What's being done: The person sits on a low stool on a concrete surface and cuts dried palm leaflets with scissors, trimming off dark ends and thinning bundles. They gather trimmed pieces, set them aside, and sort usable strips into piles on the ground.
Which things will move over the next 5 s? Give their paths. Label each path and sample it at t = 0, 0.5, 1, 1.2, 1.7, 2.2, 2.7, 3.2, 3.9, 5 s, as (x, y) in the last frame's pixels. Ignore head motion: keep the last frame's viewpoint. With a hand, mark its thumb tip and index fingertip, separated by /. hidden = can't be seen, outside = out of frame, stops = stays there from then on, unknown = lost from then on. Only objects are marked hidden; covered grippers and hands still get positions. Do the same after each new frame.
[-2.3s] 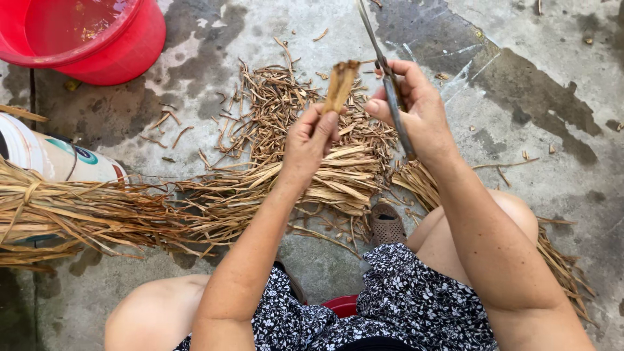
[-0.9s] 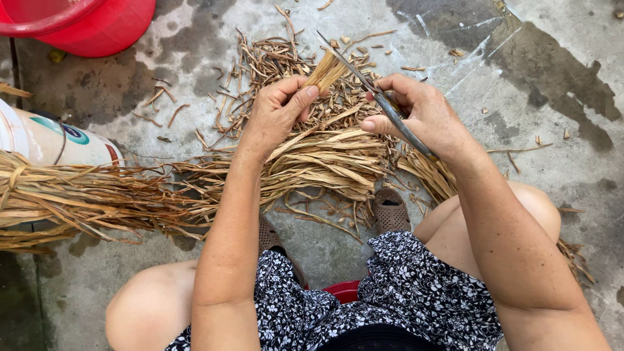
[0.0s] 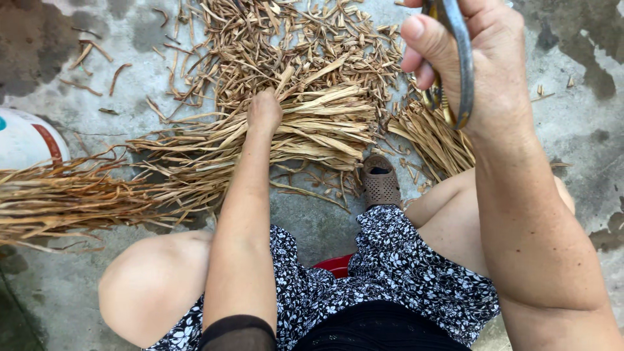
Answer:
metal scissors: (449, 34) (457, 41) (392, 90) (385, 95) (426, 67) (439, 62) (416, 40) (493, 18) (454, 69) (388, 89)
small bunch of dried palm leaflets: (280, 86) (280, 72) (250, 69) (264, 78) (228, 67) (284, 46) (319, 101) (307, 69) (329, 140) (306, 107)
left hand: (279, 94)/(276, 92) (289, 81)/(286, 81) (282, 58)/(281, 44) (301, 74)/(299, 58) (241, 40)/(261, 38) (294, 52)/(280, 55) (322, 110)/(322, 108) (330, 73)/(334, 63) (368, 126)/(359, 98) (344, 101)/(341, 84)
right hand: (407, 22)/(409, 15) (413, 41)/(420, 19) (375, 137)/(396, 80) (365, 142)/(386, 90) (390, 97)/(406, 65) (391, 73)/(407, 43) (378, 64)/(397, 27) (442, 56)/outside (393, 137)/(430, 60) (355, 140)/(379, 89)

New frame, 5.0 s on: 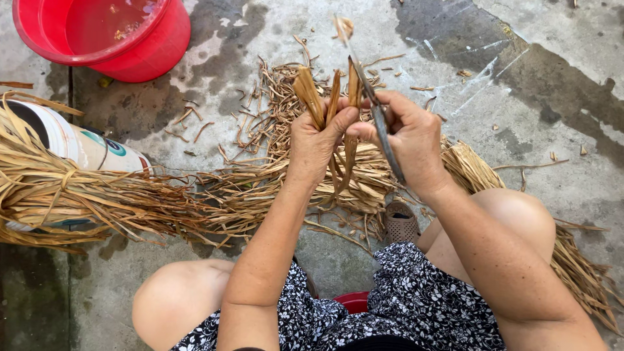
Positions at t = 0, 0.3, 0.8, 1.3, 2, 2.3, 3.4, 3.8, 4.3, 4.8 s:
metal scissors: (371, 98) (435, 87) (462, 123) (453, 109) (393, 92) (385, 100) (439, 114) (422, 100) (420, 81) (392, 78)
small bunch of dried palm leaflets: (325, 117) (290, 95) (333, 133) (355, 166) (289, 105) (290, 113) (355, 161) (359, 159) (325, 109) (311, 111)
left hand: (348, 112)/(348, 105) (297, 90)/(311, 89) (341, 132)/(339, 134) (358, 172)/(355, 164) (309, 99)/(311, 94) (311, 110)/(313, 102) (355, 167)/(356, 164) (355, 167)/(359, 164) (342, 113)/(339, 106) (338, 123)/(328, 98)
right hand: (351, 127)/(368, 101) (405, 86)/(412, 81) (470, 91)/(455, 104) (448, 81)/(436, 96) (371, 117)/(389, 84) (365, 129)/(381, 99) (400, 92)/(408, 99) (390, 91)/(409, 95) (390, 96)/(406, 76) (356, 110)/(371, 72)

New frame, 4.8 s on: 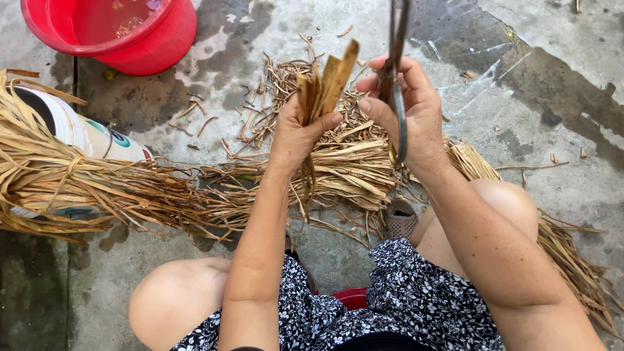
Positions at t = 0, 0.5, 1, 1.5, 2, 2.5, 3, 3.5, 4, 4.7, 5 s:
metal scissors: (395, 73) (417, 59) (370, 83) (361, 88) (357, 94) (351, 95) (365, 84) (439, 129) (451, 130) (433, 96) (414, 75)
small bunch of dried palm leaflets: (314, 105) (337, 107) (312, 102) (315, 103) (310, 104) (314, 106) (313, 107) (201, 112) (353, 181) (328, 117) (334, 121)
left hand: (341, 117)/(332, 93) (360, 121)/(345, 101) (327, 97)/(331, 91) (330, 99)/(328, 86) (326, 95)/(322, 88) (330, 101)/(334, 97) (329, 99)/(332, 93) (252, 103)/(243, 103) (349, 181)/(353, 180) (340, 118)/(341, 113) (352, 122)/(354, 117)
right hand: (359, 104)/(374, 67) (373, 87)/(392, 55) (345, 116)/(371, 74) (337, 118)/(362, 81) (333, 126)/(356, 84) (326, 128)/(354, 88) (340, 100)/(353, 89) (457, 94)/(439, 104) (469, 99)/(454, 113) (407, 76)/(418, 66) (376, 89)/(396, 54)

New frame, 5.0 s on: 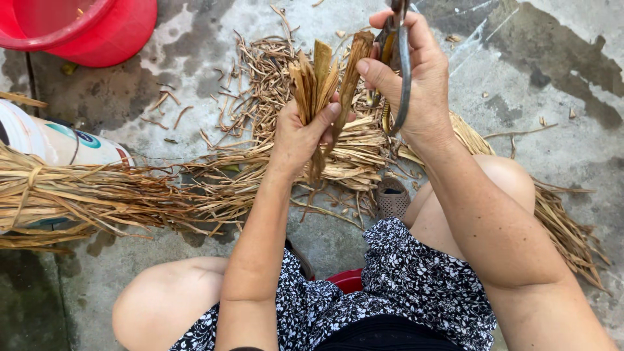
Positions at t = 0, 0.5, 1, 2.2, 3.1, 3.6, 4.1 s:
metal scissors: (398, 44) (358, 60) (336, 71) (426, 95) (421, 90) (398, 53) (411, 49)
small bunch of dried palm leaflets: (314, 102) (294, 93) (292, 91) (186, 87) (344, 162) (278, 100) (305, 113)
left hand: (334, 102)/(336, 96) (314, 84)/(314, 77) (311, 81)/(310, 74) (222, 70)/(212, 66) (346, 167)/(347, 163) (295, 96)/(295, 89) (332, 115)/(332, 102)
right hand: (356, 63)/(376, 20) (329, 95)/(352, 45) (314, 111)/(344, 59) (422, 52)/(415, 61) (406, 51)/(403, 63) (370, 75)/(385, 43) (368, 72)/(386, 33)

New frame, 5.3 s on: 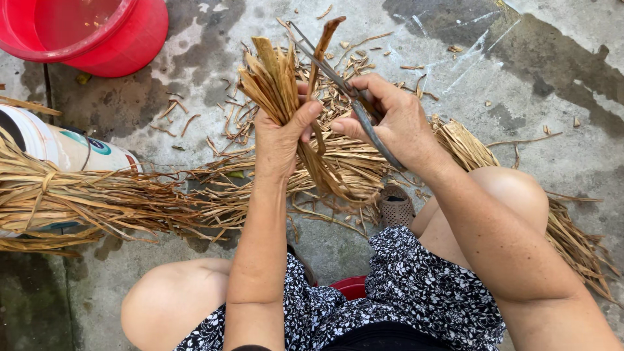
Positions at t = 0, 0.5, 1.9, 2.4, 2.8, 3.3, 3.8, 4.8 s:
metal scissors: (352, 94) (372, 93) (411, 57) (414, 51) (393, 58) (339, 90) (338, 92) (429, 75)
small bunch of dried palm leaflets: (288, 109) (282, 107) (329, 114) (329, 109) (322, 117) (299, 106) (301, 106) (312, 111)
left hand: (314, 106)/(307, 90) (301, 99)/(299, 92) (342, 117)/(335, 112) (349, 113)/(349, 105) (348, 120)/(345, 108) (317, 101)/(315, 90) (319, 100)/(319, 93) (319, 108)/(319, 109)
right hand: (335, 127)/(348, 89) (347, 110)/(357, 93) (384, 69)/(393, 57) (375, 74)/(400, 32) (351, 89)/(375, 46) (321, 131)/(346, 83) (318, 118)/(330, 94) (409, 57)/(410, 57)

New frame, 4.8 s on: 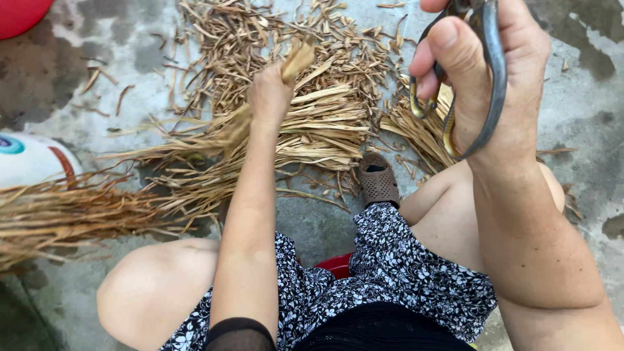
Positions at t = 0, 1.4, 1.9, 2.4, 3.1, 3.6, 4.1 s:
metal scissors: (466, 59) hidden (296, 277) (448, 87) outside outside (314, 19)
small bunch of dried palm leaflets: (283, 76) hidden hidden hidden (322, 89) outside (258, 59)
right hand: (441, 32)/(435, 25) (317, 157)/(316, 132) (318, 275)/(307, 266) (408, 78)/(426, 78) (406, 26)/outside (371, 17)/outside (302, 96)/outside

